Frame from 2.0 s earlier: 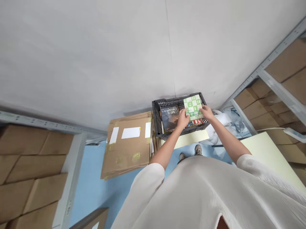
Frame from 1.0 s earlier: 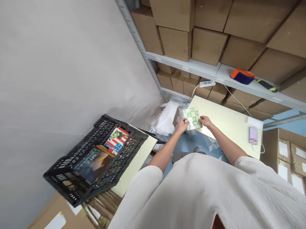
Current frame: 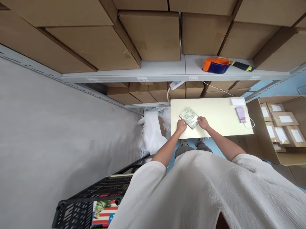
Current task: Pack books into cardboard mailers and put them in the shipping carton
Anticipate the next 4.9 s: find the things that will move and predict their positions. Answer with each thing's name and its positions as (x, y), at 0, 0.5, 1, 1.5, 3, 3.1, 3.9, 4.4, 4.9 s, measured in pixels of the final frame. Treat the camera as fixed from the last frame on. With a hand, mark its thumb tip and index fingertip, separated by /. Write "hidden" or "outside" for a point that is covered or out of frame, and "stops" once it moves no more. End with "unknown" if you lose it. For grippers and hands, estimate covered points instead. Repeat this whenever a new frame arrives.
green and white checkered book: (189, 118) (191, 118) (190, 116) (189, 116) (184, 116) (184, 117) (193, 117) (188, 112) (184, 114)
left hand: (186, 124)/(186, 122) (187, 122)/(186, 116) (188, 123)/(188, 117) (189, 126)/(189, 120) (181, 122)/(179, 115) (180, 122)/(179, 117) (190, 125)/(189, 119) (185, 116)/(184, 113) (183, 125)/(183, 120)
right hand: (198, 122)/(197, 119) (196, 127)/(196, 123) (194, 123)/(195, 117) (195, 122)/(196, 117) (191, 124)/(190, 121) (191, 124)/(191, 120) (197, 120)/(198, 120) (190, 116)/(188, 118) (189, 127)/(188, 123)

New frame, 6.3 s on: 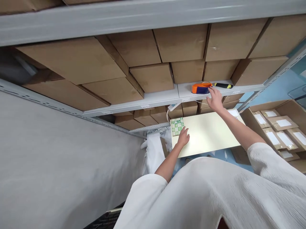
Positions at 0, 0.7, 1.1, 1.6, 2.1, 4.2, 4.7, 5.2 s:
orange and blue tape dispenser: (202, 88) (210, 98) (228, 127) (232, 129) (236, 128) hidden hidden hidden
left hand: (188, 135)/(189, 129) (204, 135)/(205, 130) (215, 139)/(216, 135) (216, 144)/(215, 140) (211, 143)/(210, 139) unknown
right hand: (207, 98)/(207, 88) (216, 104)/(213, 100) (230, 132)/(229, 130) (233, 134)/(232, 133) (225, 130)/(225, 128) (165, 161)/(165, 161) (165, 163)/(164, 163) (161, 165)/(158, 162)

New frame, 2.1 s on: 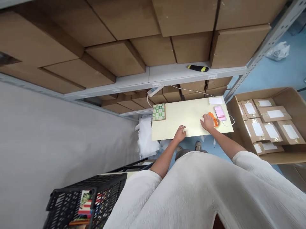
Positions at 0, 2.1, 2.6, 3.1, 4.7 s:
white foam wrap sheet: hidden (152, 143) (154, 145) (149, 143) (170, 128)
right hand: (201, 120)/(202, 118) (150, 144)/(151, 144) (152, 145)/(152, 145) (147, 147)/(146, 144) (172, 127)/(174, 125)

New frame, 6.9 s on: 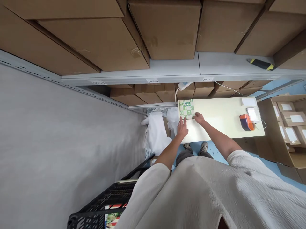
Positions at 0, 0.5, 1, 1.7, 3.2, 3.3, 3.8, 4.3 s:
green and white checkered book: (186, 109) (186, 109) (201, 108) (205, 128) (204, 127) (204, 128) (205, 129) (213, 124)
white foam wrap sheet: (198, 130) (198, 130) (198, 130) (198, 130) (201, 127) (201, 126) (202, 128) (209, 124)
left hand: (187, 129)/(185, 118) (187, 130)/(186, 118) (187, 129)/(185, 118) (202, 135)/(198, 126) (201, 135)/(205, 127) (201, 136)/(205, 129) (202, 135)/(204, 130) (211, 129)/(212, 125)
right hand: (193, 117)/(193, 114) (191, 114)/(192, 114) (206, 114)/(206, 114) (210, 132)/(208, 131) (204, 133)/(201, 131) (207, 131)/(204, 129) (208, 129)/(210, 130) (216, 125)/(218, 125)

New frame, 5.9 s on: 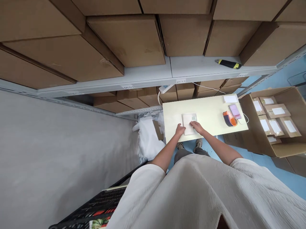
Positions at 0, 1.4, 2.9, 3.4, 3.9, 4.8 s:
green and white checkered book: (190, 123) (203, 121) (187, 122) (174, 115) (171, 112) (176, 112)
white foam wrap sheet: (190, 123) (203, 121) (188, 122) (175, 115) (172, 112) (176, 111)
left hand: (185, 128)/(182, 123) (201, 125)/(200, 121) (186, 126)/(183, 123) (173, 119)/(169, 115) (169, 120)/(165, 115) (174, 143)/(170, 138)

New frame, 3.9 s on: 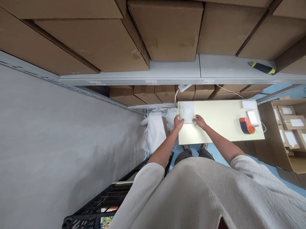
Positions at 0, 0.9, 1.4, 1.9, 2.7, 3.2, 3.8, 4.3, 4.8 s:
left hand: (183, 119)/(179, 114) (189, 144)/(185, 139) (181, 185)/(174, 181) outside outside outside outside outside outside
right hand: (193, 119)/(194, 115) (198, 136)/(196, 135) (184, 172)/(182, 170) unknown

